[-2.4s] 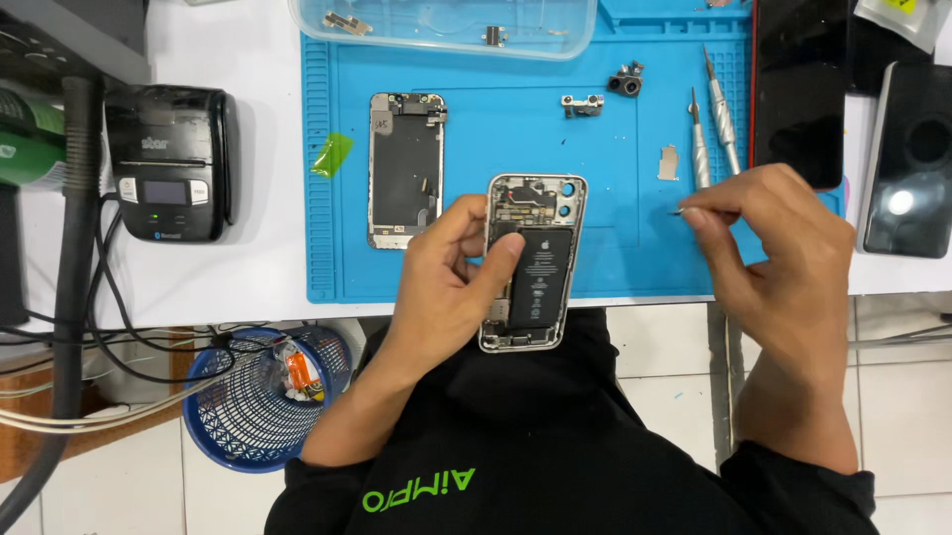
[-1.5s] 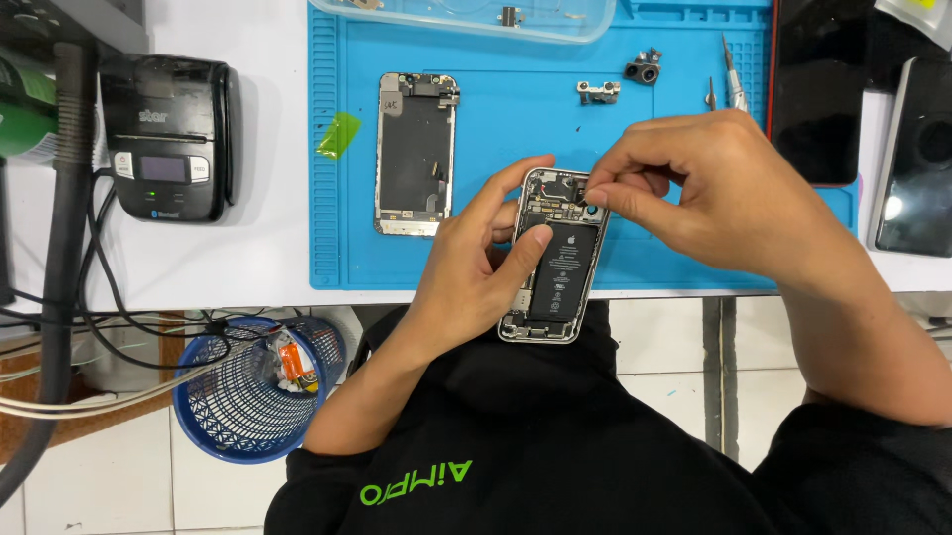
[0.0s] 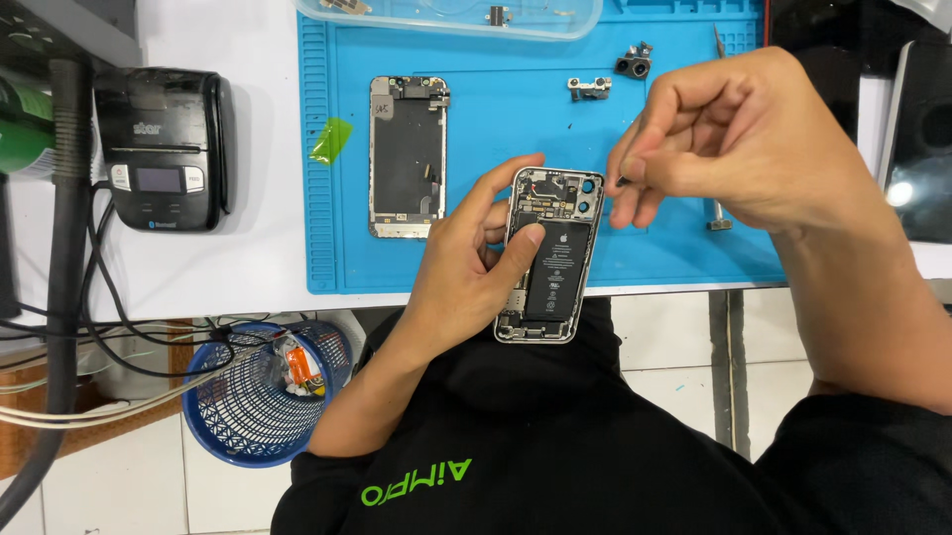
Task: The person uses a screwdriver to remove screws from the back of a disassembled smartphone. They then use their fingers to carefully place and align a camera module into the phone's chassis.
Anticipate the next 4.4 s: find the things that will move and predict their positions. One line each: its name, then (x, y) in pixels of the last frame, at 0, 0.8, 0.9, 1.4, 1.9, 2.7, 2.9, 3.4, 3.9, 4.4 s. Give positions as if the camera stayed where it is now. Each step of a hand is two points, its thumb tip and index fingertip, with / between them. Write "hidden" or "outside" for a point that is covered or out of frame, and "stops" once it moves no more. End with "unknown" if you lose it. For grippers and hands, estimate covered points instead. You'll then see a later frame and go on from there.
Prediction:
tiny dark metal bracket: (619, 183) (588, 180) (570, 190) (563, 199) (595, 174) (594, 181) (598, 173) (597, 178) (598, 177) (584, 180)
right hand: (613, 174)/(650, 175) (589, 176)/(587, 169) (577, 187)/(579, 190) (568, 194)/(567, 193) (597, 164)/(580, 170) (596, 171)/(590, 171) (603, 168)/(595, 165) (596, 181)/(604, 173) (599, 184)/(596, 168) (587, 178)/(592, 174)

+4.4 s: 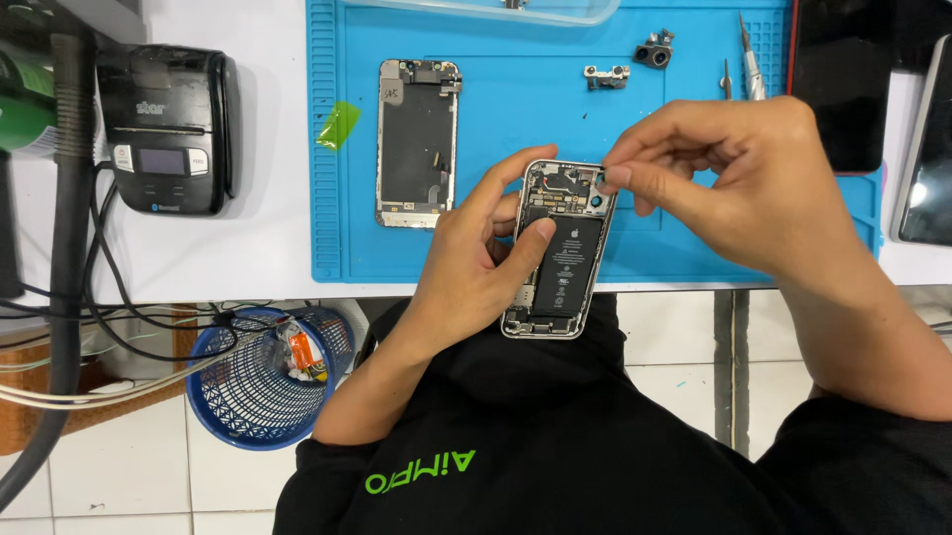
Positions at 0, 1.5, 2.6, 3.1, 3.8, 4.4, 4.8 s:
silver screwdriver with green cap: (754, 82) (754, 82) (754, 82) (754, 82) (754, 82) (766, 95) outside
tiny dark metal bracket: (601, 172) (577, 180) hidden hidden hidden hidden hidden
left hand: (553, 218)/(552, 151) (550, 219)/(549, 151) (570, 220)/(557, 178) (575, 212)/(559, 178) stops
right hand: (604, 170)/(610, 167) (586, 173)/(598, 176) (593, 196)/(578, 177) (584, 198)/(579, 178) (787, 181)/(790, 194) (769, 130)/(792, 149) outside

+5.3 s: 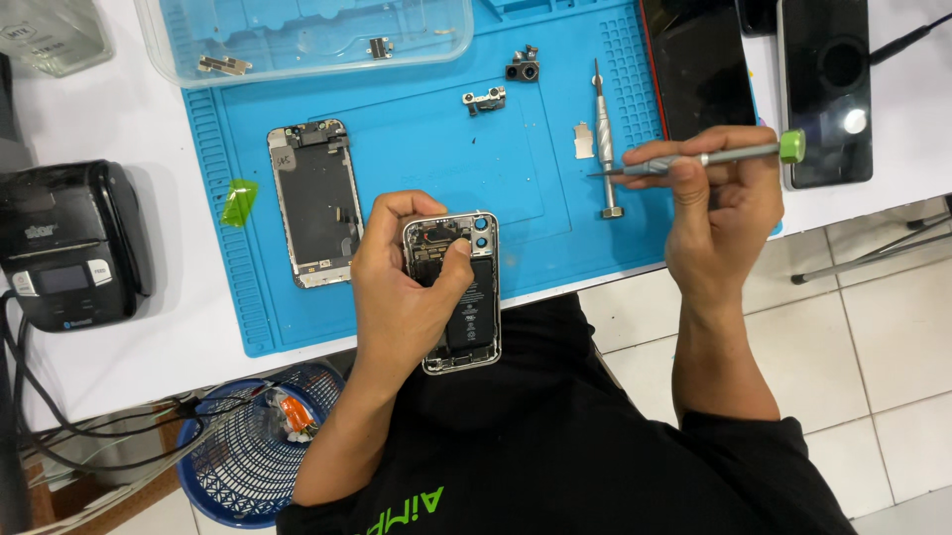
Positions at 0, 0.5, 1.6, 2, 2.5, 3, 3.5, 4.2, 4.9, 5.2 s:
open smartphone chassis with battery: (455, 293) (457, 295) (452, 315) (452, 316) (451, 316) (452, 315) (451, 316) (452, 309) stops
silver screwdriver with green cap: (696, 159) (691, 160) (588, 204) (584, 214) (582, 215) (583, 215) (584, 215) (607, 273) (571, 292) (568, 292)
left hand: (460, 240)/(441, 217) (465, 244)/(449, 216) (462, 274)/(459, 206) (459, 273)/(457, 208) (456, 274)/(458, 210) (459, 273)/(456, 205) (459, 273)/(457, 207) (459, 265)/(449, 204) (460, 263)/(458, 216) (460, 264)/(458, 217)
right hand: (685, 153)/(690, 150) (681, 155)/(683, 146) (581, 222)/(584, 217) (570, 231)/(580, 253) (570, 231)/(579, 245) (571, 229)/(581, 246) (572, 229)/(583, 242) (581, 288)/(583, 273) (537, 292)/(539, 285) (536, 292)/(537, 285)

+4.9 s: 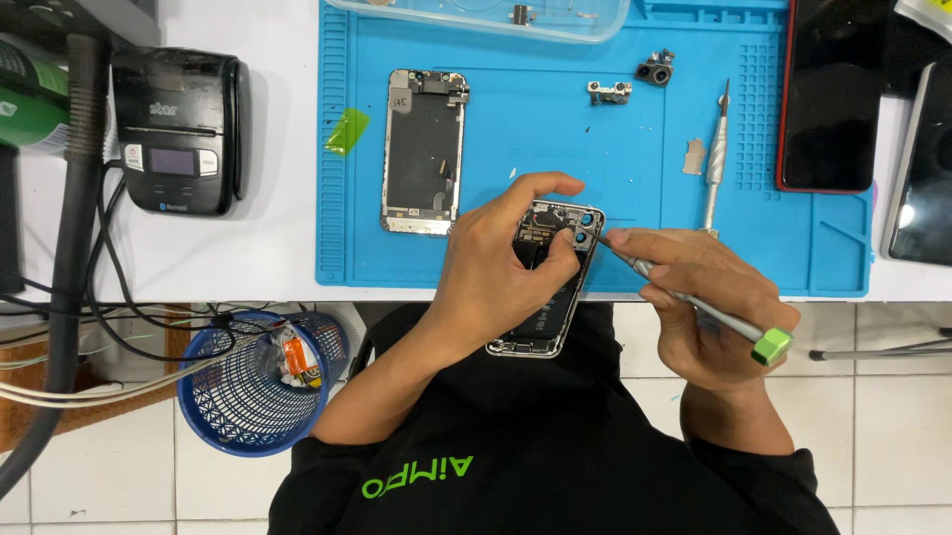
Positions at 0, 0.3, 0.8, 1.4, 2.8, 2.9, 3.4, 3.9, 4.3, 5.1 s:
open smartphone chassis with battery: (546, 279) (545, 279) (546, 278) (553, 282) (550, 282) (550, 282) (548, 282) (551, 274) (561, 254) (547, 259)
silver screwdriver with green cap: (681, 293) (678, 292) (666, 273) (652, 262) (640, 259) (631, 254) (641, 260) (795, 286) (897, 174) (733, 81)
left hand: (564, 240)/(577, 193) (564, 241)/(577, 194) (566, 234)/(576, 202) (571, 233)/(580, 207) (567, 237)/(580, 207) (564, 237)/(578, 208) (563, 237)/(577, 207) (566, 224)/(570, 193) (567, 214)/(559, 164) (552, 238)/(555, 205)
right hand: (652, 283)/(658, 277) (651, 283)/(655, 277) (635, 279)/(704, 245) (643, 291)/(682, 281) (636, 318)/(660, 240) (659, 254)/(690, 276) (635, 286)/(726, 294) (714, 322)/(712, 293) (872, 136)/(823, 216) (699, 81)/(693, 77)

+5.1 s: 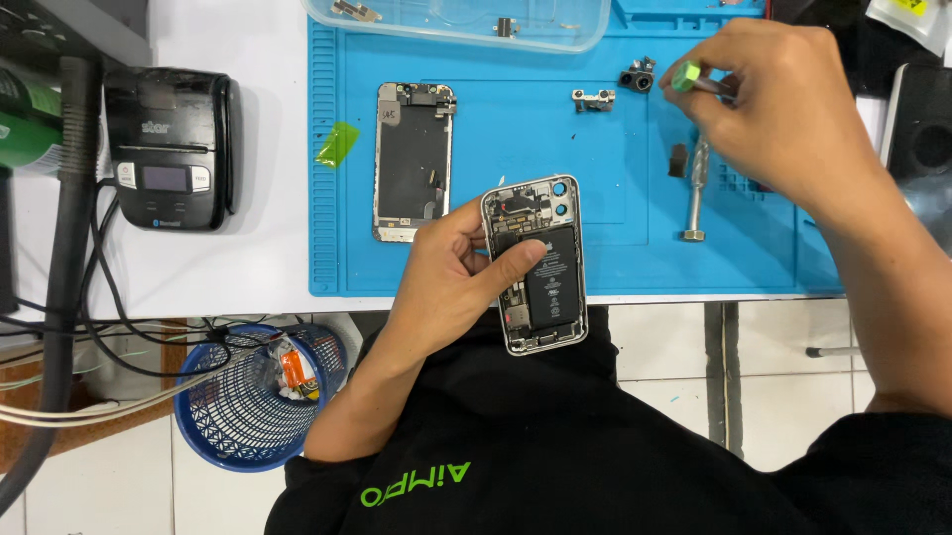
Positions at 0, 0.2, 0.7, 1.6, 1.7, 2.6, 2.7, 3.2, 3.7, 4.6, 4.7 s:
silver screwdriver with green cap: (711, 86) (665, 93) (643, 111) (612, 259) (610, 259) (595, 302) (582, 297) (577, 293) (580, 295) (637, 284) (640, 280)
silver front camera module with flex cables: (593, 100) (593, 100) (599, 89) (528, 216) (525, 219) (527, 220) (526, 220) (533, 217) (532, 221) (540, 227) (540, 229)
left hand: (538, 244)/(542, 211) (536, 249)/(537, 217) (532, 248)/(534, 217) (535, 256)/(541, 215) (534, 256)/(541, 215) (535, 255)/(543, 214) (529, 257)/(541, 215) stops
right hand: (678, 87)/(673, 83) (638, 97)/(619, 86) (650, 100)/(612, 90) (569, 242)/(541, 226) (559, 233)/(541, 233) (540, 253)/(550, 230) (562, 229)/(540, 225) (586, 224)/(542, 228) (555, 226)/(546, 226) (574, 220)/(602, 206) (569, 228)/(599, 204)

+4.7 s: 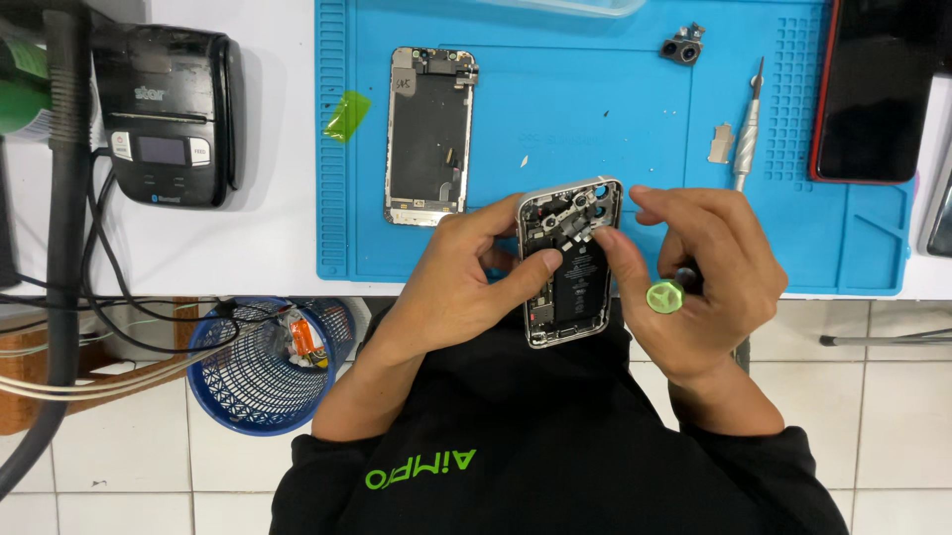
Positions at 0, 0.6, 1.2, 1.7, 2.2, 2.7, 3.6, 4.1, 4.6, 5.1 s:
open smartphone chassis with battery: (568, 263) (568, 266) (569, 266) (568, 268) (574, 290) (583, 313) (583, 310) (584, 318) (584, 330) (588, 331)
silver screwdriver with green cap: (680, 284) (624, 298) (620, 294) (666, 276) (693, 276) (726, 289) (735, 299) (740, 314) (741, 335) (739, 319)
silver front camera module with flex cables: (570, 220) (565, 217) (565, 216) (571, 217) (573, 236) (587, 262) (596, 269) (602, 277) (603, 291) (596, 289)
left hand: (556, 254)/(570, 209) (555, 256)/(574, 216) (552, 247)/(575, 209) (546, 235)/(572, 210) (548, 254)/(581, 234) (550, 271)/(596, 253) (562, 263)/(589, 289) (572, 272)/(550, 308) (572, 284)/(534, 329) (567, 297)/(584, 290)
right hand: (603, 221)/(639, 197) (592, 224)/(586, 221) (588, 220)/(590, 216) (616, 207)/(636, 191) (602, 224)/(602, 200) (617, 252)/(613, 228) (627, 257)/(630, 233) (632, 269)/(635, 245) (628, 288)/(629, 261) (626, 276)/(621, 251)

